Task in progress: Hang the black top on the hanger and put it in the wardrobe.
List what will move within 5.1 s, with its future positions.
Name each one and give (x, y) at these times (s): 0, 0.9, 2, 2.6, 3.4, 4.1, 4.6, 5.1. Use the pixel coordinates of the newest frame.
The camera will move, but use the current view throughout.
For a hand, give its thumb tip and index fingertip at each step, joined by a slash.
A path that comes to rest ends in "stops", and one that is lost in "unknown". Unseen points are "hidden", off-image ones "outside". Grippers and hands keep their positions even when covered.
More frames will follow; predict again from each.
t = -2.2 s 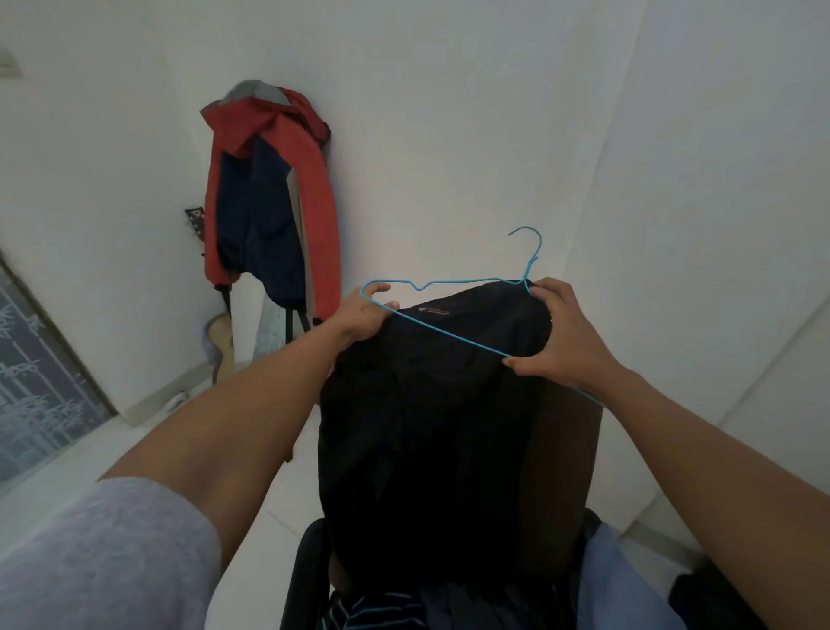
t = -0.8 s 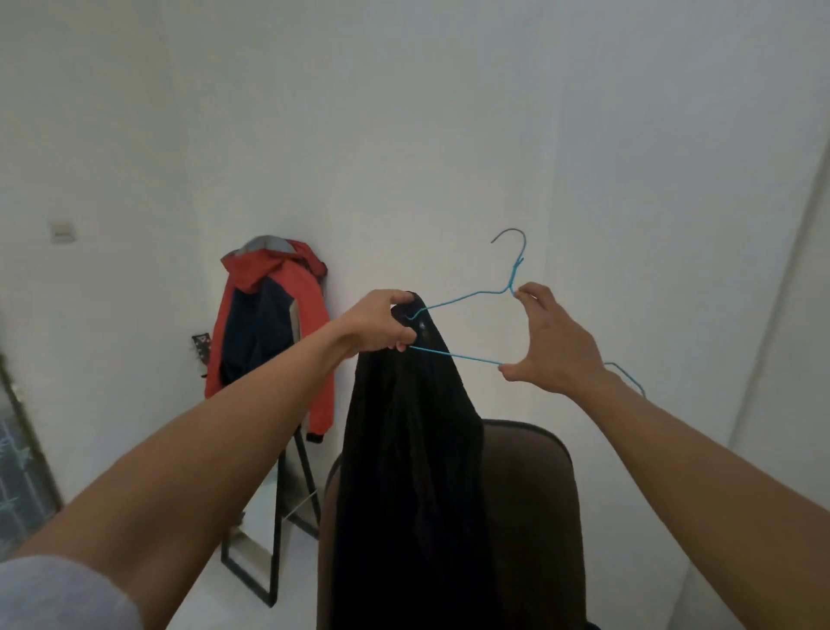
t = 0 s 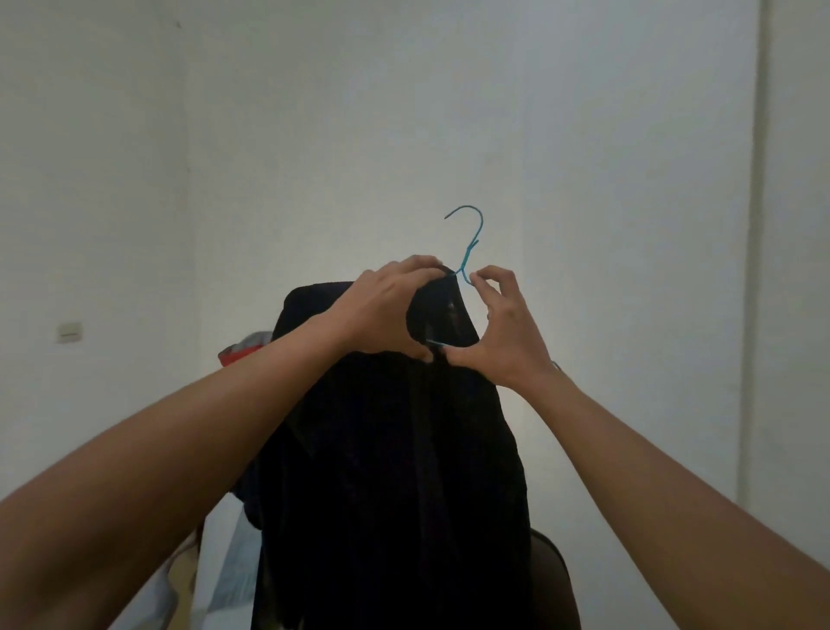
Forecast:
black long-sleeved top: (389, 461) (347, 423) (347, 441) (373, 447) (389, 459) (397, 465) (398, 486) outside
blue wire hanger: (460, 288) (351, 231) (354, 253) (372, 271) (404, 281) (415, 273) (409, 250) (288, 189)
left hand: (438, 352)/(443, 272) (344, 282)/(332, 213) (344, 305)/(339, 235) (374, 333)/(353, 256) (361, 332)/(352, 287) (383, 363)/(374, 264) (385, 350)/(363, 238) (219, 479)/(190, 159)
right hand: (437, 350)/(472, 279) (485, 290)/(508, 264) (473, 287)/(466, 280) (398, 301)/(406, 289) (427, 262)/(422, 263) (437, 254)/(439, 259) (419, 360)/(434, 228) (305, 486)/(381, 131)

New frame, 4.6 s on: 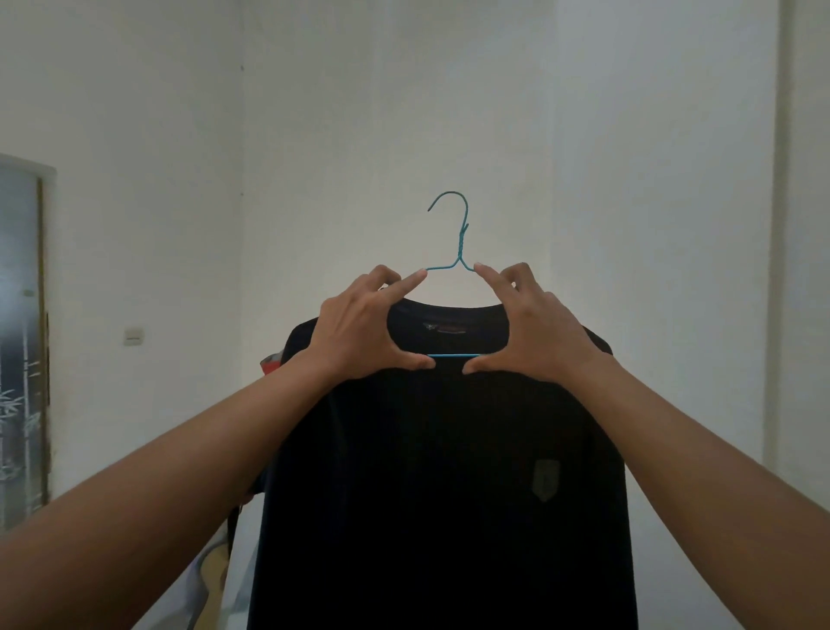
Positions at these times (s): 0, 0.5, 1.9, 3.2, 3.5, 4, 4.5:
black long-sleeved top: (444, 474) outside hidden hidden hidden hidden hidden
blue wire hanger: (458, 281) (417, 259) hidden hidden hidden hidden hidden
left hand: (436, 361)/(420, 270) (372, 425)/(350, 235) unknown
right hand: (463, 371)/(478, 263) (417, 435)/(470, 225) unknown

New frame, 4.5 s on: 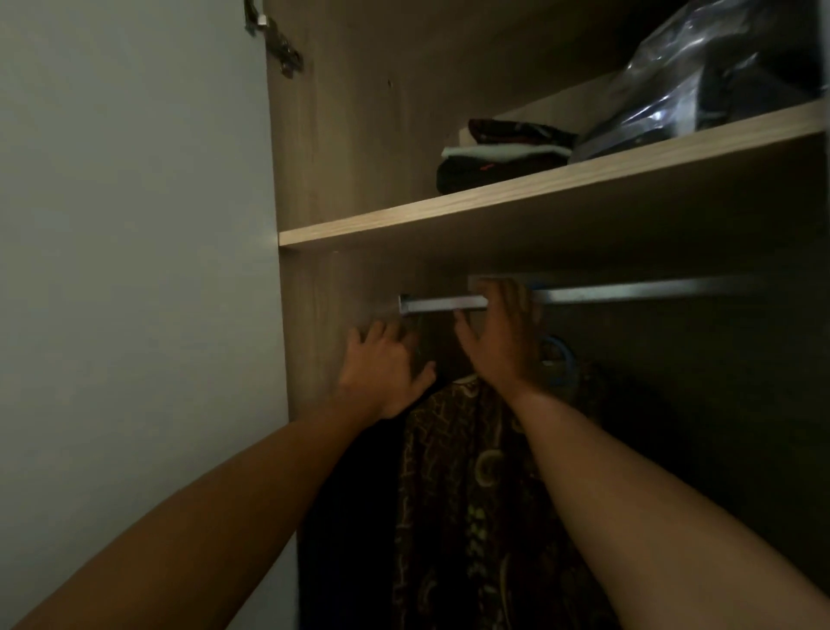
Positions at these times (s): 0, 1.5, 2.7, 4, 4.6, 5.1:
black long-sleeved top: (353, 526) (338, 581) (338, 581) hidden hidden hidden
brown patterned shirt: (480, 507) (417, 529) hidden hidden hidden hidden
white wardrobe door: (136, 312) (136, 312) outside (449, 425) (429, 402) outside
left hand: (436, 361)/(414, 331) (389, 446)/(376, 371) unknown
right hand: (460, 312)/(478, 289) (409, 362)/(415, 336) unknown

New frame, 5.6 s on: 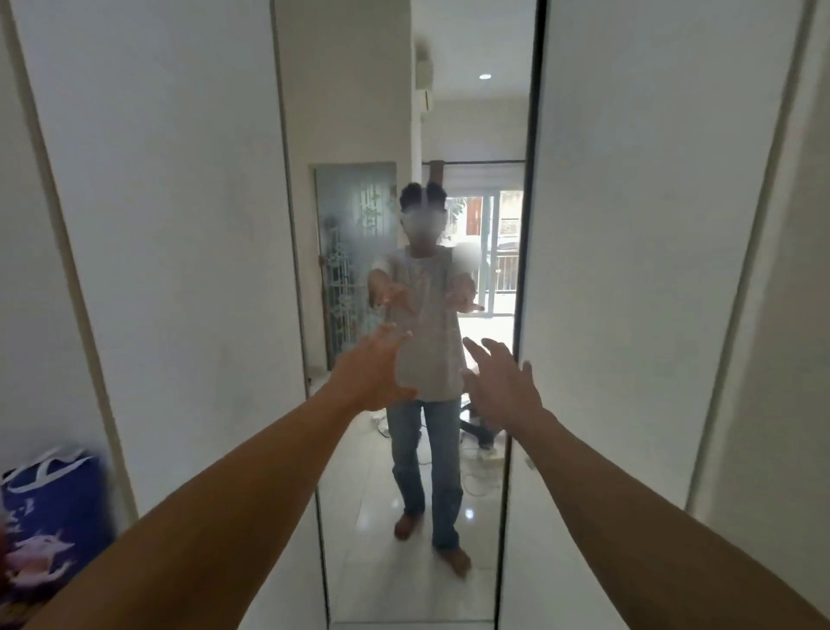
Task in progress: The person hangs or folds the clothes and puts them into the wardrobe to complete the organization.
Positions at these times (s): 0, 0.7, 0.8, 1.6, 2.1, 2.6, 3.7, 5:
white wardrobe door: (635, 299) (635, 299) (635, 299) (706, 390) (819, 434) outside outside hidden
left hand: (422, 393)/(410, 330) (590, 504)/(562, 449) (584, 505)/(554, 453) (602, 505)/(573, 479) (688, 538)/(660, 497) outside outside unknown
right hand: (467, 365)/(467, 336) (591, 476)/(581, 450) (586, 476)/(577, 454) (607, 478)/(600, 450) (704, 504)/(697, 462) outside outside outside

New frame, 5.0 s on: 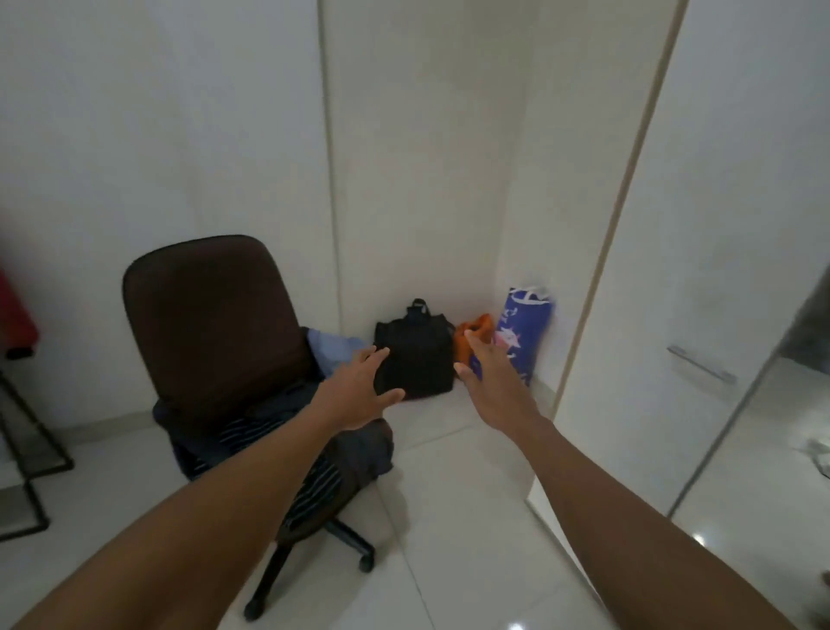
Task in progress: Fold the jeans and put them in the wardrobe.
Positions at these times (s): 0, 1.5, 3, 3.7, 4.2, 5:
blue jeans: (333, 351) (333, 351) (338, 343) (336, 340) (333, 324) (346, 274)
left hand: (404, 389)/(385, 347) (335, 367)/(324, 371) (342, 343)/(346, 366) (340, 347)/(346, 359) (335, 333)/(339, 347) (346, 262)/(344, 257)
right hand: (457, 361)/(468, 330) (345, 341)/(338, 335) (334, 350)/(321, 366) (333, 347)/(312, 362) (318, 329)/(304, 340) (314, 253)/(305, 275)

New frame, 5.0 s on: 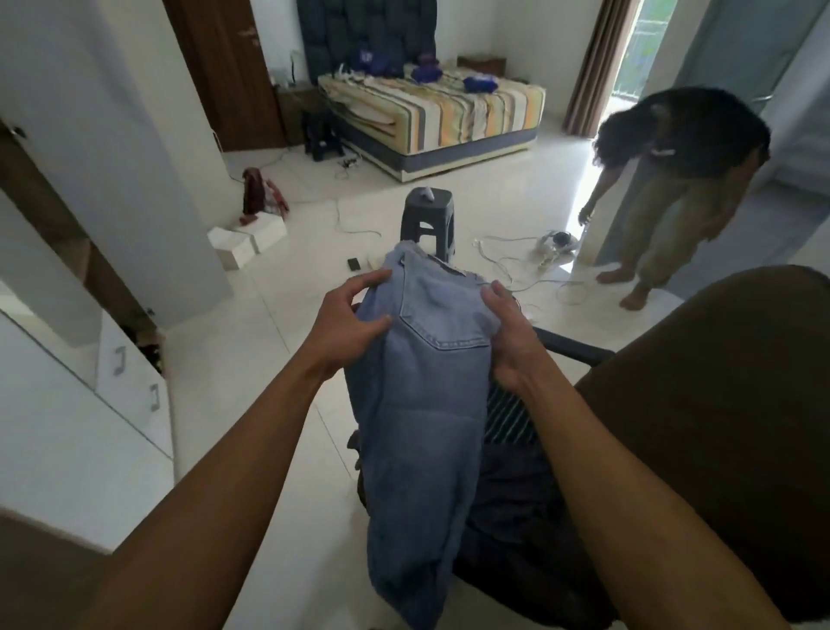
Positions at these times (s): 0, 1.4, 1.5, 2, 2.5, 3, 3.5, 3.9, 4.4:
blue jeans: (421, 416) (57, 43) (26, 31) outside outside outside outside outside outside
left hand: (398, 314)/(390, 270) outside outside outside outside outside outside outside outside
right hand: (471, 289)/(470, 291) outside outside outside outside outside outside outside outside

